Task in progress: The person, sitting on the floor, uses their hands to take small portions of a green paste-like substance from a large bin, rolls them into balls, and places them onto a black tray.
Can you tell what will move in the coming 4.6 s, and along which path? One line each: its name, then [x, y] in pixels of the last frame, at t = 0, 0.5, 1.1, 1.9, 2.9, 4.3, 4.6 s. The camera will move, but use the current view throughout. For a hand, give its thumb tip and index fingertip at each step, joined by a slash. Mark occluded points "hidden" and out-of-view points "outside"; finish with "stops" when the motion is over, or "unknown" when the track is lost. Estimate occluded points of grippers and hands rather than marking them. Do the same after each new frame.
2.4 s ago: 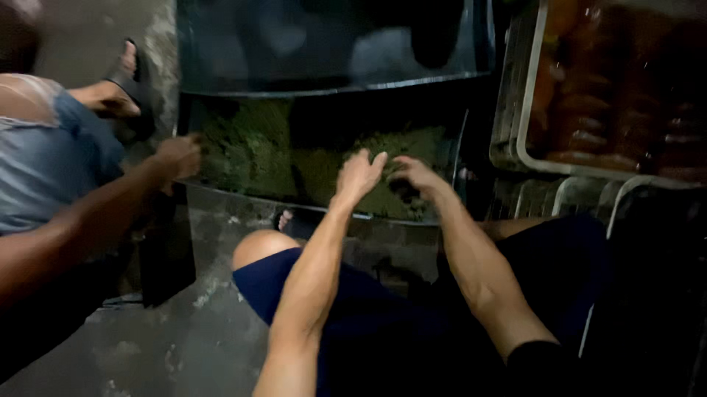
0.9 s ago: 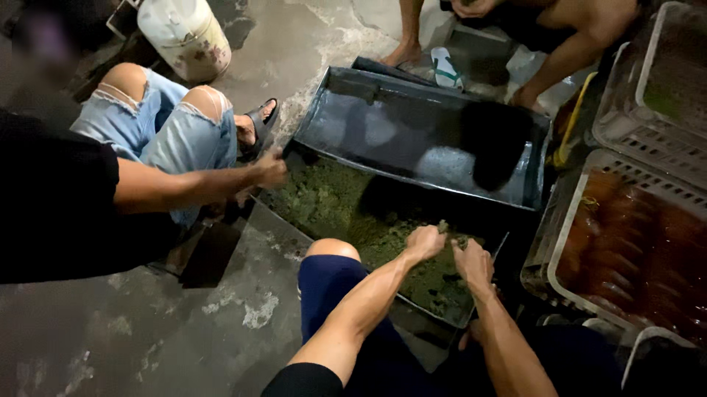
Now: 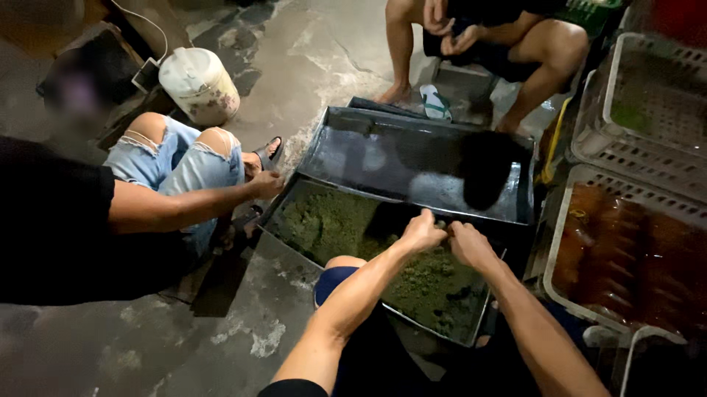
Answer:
green paste ball: [440, 226] [434, 217] [428, 219] [421, 220] [425, 209] stops
left hand: [443, 232]/[428, 222] [438, 228]/[437, 225] [424, 206]/[423, 224] [420, 200]/[431, 209] [427, 201]/[428, 211] [423, 188]/[436, 201] [419, 195]/[422, 214]
right hand: [454, 238]/[452, 231] [445, 227]/[451, 225] [431, 230]/[433, 230] [478, 205]/[466, 209] [422, 230]/[426, 224] [482, 196]/[468, 195] [464, 192]/[455, 223]

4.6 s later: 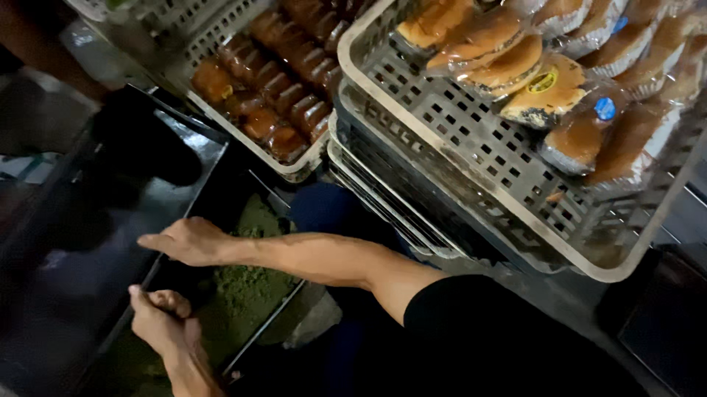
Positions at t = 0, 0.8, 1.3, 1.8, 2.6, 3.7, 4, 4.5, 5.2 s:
green paste ball: [155, 294] [179, 285] [239, 291] [233, 263] hidden hidden [192, 282] hidden hidden
left hand: [126, 294]/[153, 299] [156, 278]/[175, 270] [221, 291]/[232, 285] [208, 258]/[232, 255] [285, 266]/[287, 264] [173, 282]/[181, 286] [174, 286]/[192, 292] [205, 280]/[205, 285] [185, 284]/[199, 297]
right hand: [139, 243]/[185, 255] [176, 236]/[178, 241] [236, 255]/[243, 262] [267, 223]/[262, 230] [314, 252]/[315, 245] [202, 278]/[192, 272] [210, 268]/[213, 253] [199, 271]/[219, 261] [189, 274]/[213, 266]

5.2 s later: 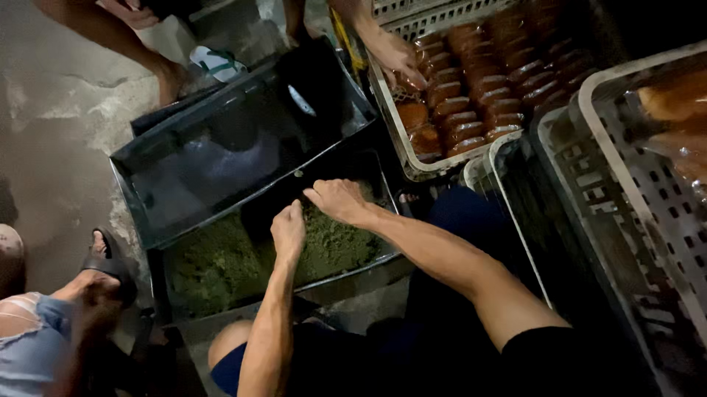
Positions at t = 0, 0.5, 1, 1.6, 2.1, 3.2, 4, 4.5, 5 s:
left hand: [297, 201]/[299, 217] [283, 193]/[289, 188] [296, 196]/[301, 215] [303, 197]/[313, 216] [308, 199]/[315, 200] [283, 193]/[301, 196] [273, 196]/[287, 218] [271, 195]/[292, 203] [278, 193]/[298, 203]
right hand: [308, 193]/[325, 198] [304, 218]/[299, 210] [305, 201]/[326, 202] [315, 207]/[328, 202] [322, 197]/[319, 192] [327, 164]/[323, 178] [308, 180]/[322, 204] [308, 182]/[315, 203] [330, 170]/[328, 186]

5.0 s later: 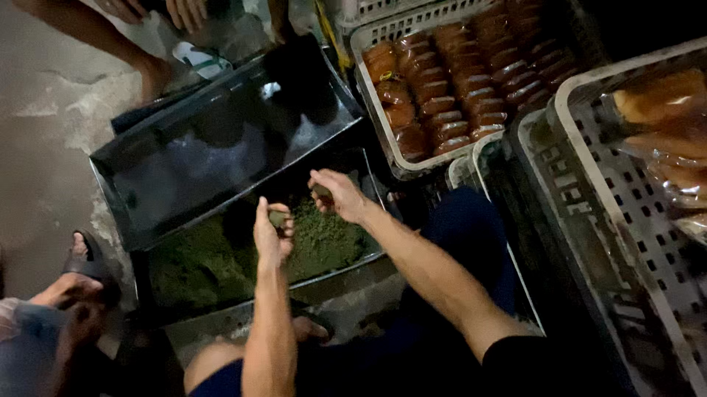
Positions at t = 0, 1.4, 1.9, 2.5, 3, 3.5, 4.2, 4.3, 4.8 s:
green paste ball: [277, 219] hidden hidden hidden hidden hidden [267, 225] [258, 219] [271, 218]
green paste ball: [321, 192] hidden hidden hidden hidden hidden [297, 191] [307, 182] [291, 202]
left hand: [264, 197]/[285, 206] [334, 238]/[330, 220] [330, 255]/[330, 241] [328, 225]/[334, 245] [305, 234]/[310, 251] [306, 210]/[309, 218] [264, 202]/[270, 202] [247, 198]/[263, 197] [254, 203]/[265, 199]
right hand: [317, 173]/[315, 189] [341, 243]/[352, 224] [351, 229]/[354, 221] [330, 244]/[329, 242] [356, 211]/[356, 214] [330, 205]/[330, 209] [294, 174]/[288, 178] [300, 161]/[293, 169] [285, 181]/[283, 183]

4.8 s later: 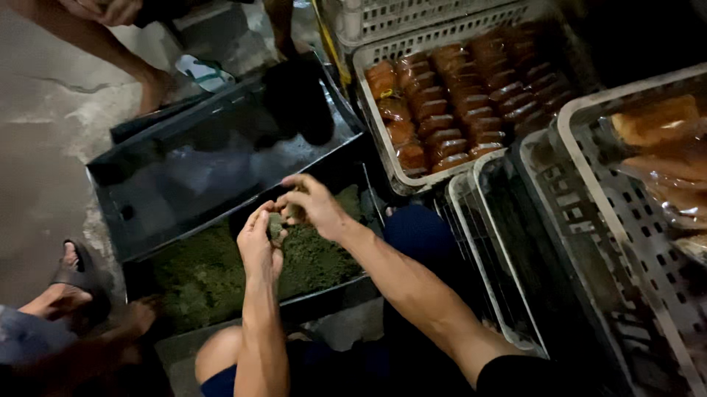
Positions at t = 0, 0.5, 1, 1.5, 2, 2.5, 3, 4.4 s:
green paste ball: [275, 225] [274, 223] [273, 221] [272, 219] [278, 218] [287, 217] hidden [276, 204]
green paste ball: [296, 210] [302, 201] [308, 192] [314, 183] [312, 194] [307, 204] hidden hidden
left hand: [258, 210]/[270, 207] [236, 207]/[254, 229] [236, 203]/[263, 213] [254, 204]/[274, 203] [268, 202]/[282, 199] [268, 203]/[287, 204] [277, 196]/[292, 210] [319, 239]/[325, 238]
right hand: [290, 189]/[288, 191] [304, 172]/[311, 200] [307, 159]/[304, 183] [311, 164]/[306, 175] [306, 172]/[305, 174] [306, 176]/[308, 185] [318, 166]/[326, 192] [354, 252]/[371, 251]

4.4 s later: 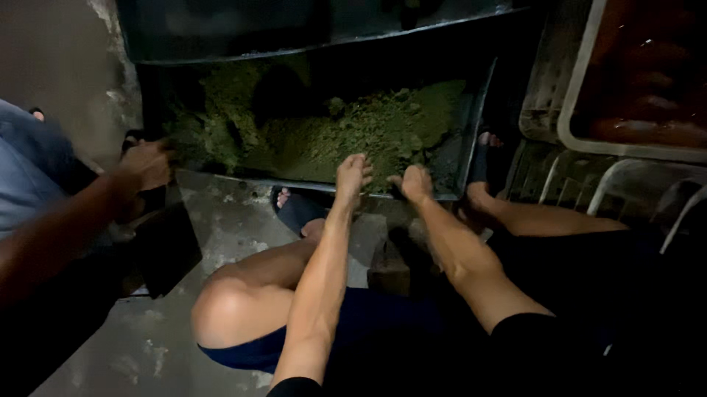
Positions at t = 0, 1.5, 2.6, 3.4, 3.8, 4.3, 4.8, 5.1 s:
green paste lump: hidden hidden hidden [316, 175] [312, 170] [308, 165] [321, 171] [330, 176]
left hand: [360, 156]/[366, 154] [336, 163]/[340, 167] [336, 109]/[332, 118] [293, 95]/[316, 131] [295, 105]/[313, 136] [293, 129]/[311, 144] [306, 124]/[309, 159] [315, 128]/[338, 159]
right hand: [391, 179]/[411, 186] [392, 103]/[410, 92] [339, 110]/[350, 119] [313, 140]/[312, 122] [316, 160]/[323, 147] [347, 117]/[357, 111] [363, 85]/[364, 113] [331, 171]/[332, 148]

